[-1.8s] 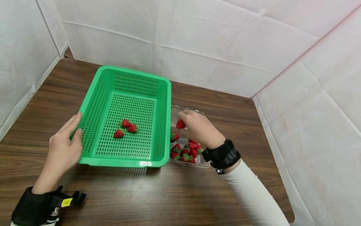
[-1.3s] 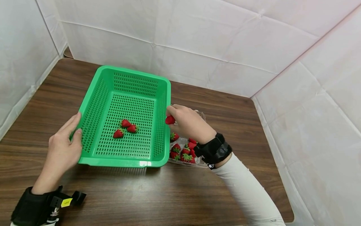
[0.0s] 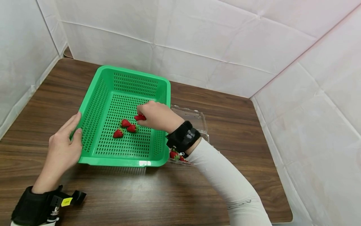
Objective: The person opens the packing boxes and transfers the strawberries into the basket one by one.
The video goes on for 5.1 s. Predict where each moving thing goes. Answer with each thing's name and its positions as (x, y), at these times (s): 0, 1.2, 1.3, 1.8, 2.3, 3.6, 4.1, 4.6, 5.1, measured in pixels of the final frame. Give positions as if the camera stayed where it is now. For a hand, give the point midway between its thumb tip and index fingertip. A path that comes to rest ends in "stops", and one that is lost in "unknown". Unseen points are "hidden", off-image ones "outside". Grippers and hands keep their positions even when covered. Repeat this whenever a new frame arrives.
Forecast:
red strawberry: (140, 117) (131, 118) (131, 118) hidden hidden (136, 123) stops
right hand: (145, 121) (136, 121) (136, 122) (137, 121) (139, 121) (144, 114) (166, 117) (179, 127) (178, 141)

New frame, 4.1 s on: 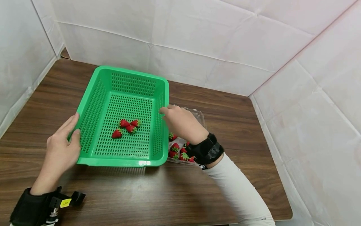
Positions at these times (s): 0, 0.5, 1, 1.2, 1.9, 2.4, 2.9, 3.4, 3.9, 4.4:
red strawberry: (175, 148) (175, 148) (175, 148) (175, 148) (172, 146) (172, 146) (174, 143) (177, 132) (179, 122) (171, 114)
right hand: (164, 117) (178, 126) (177, 140) (179, 147) (173, 148) (173, 148) (175, 145) (175, 135) (176, 125) (170, 116)

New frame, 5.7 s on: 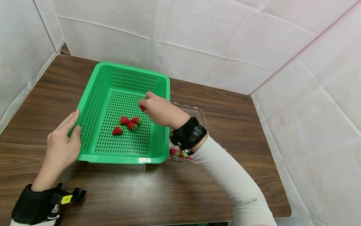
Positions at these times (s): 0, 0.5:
red strawberry: (143, 108) (131, 107)
right hand: (145, 110) (134, 110)

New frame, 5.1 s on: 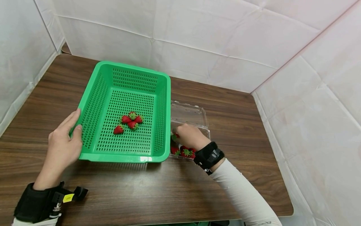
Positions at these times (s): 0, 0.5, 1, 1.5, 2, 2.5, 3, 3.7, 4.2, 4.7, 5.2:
red strawberry: (175, 136) (174, 138) (175, 137) (177, 134) (181, 125) (171, 115) (156, 114) (133, 114) (123, 121) (125, 134) (127, 149)
right hand: (175, 137) (175, 140) (176, 139) (179, 138) (181, 128) (170, 119) (157, 120) (136, 119) (133, 123) stops

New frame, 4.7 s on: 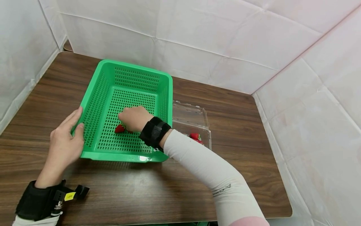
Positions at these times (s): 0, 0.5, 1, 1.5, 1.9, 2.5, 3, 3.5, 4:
red strawberry: (127, 134) (129, 149) stops
red strawberry: (176, 150) (176, 150) (176, 150) (176, 150) (176, 150) (176, 150) (175, 148) (177, 146) (179, 138)
right hand: (132, 125) (132, 124) (143, 123) (173, 120) (179, 137) (177, 150) (178, 150) (175, 148) (175, 141)

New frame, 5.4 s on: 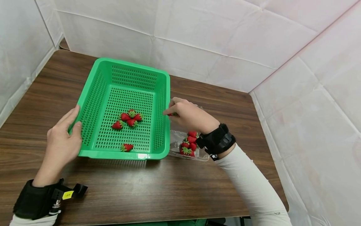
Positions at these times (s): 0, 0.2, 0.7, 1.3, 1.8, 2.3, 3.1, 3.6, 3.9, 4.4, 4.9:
red strawberry: (171, 114) (166, 115) (151, 114) (137, 119) (125, 123) (125, 125) (125, 129) stops
right hand: (169, 117) (162, 119) (147, 118) (139, 120) (135, 124) (130, 126) (129, 123) (139, 117) (153, 114) (175, 125) (186, 140)

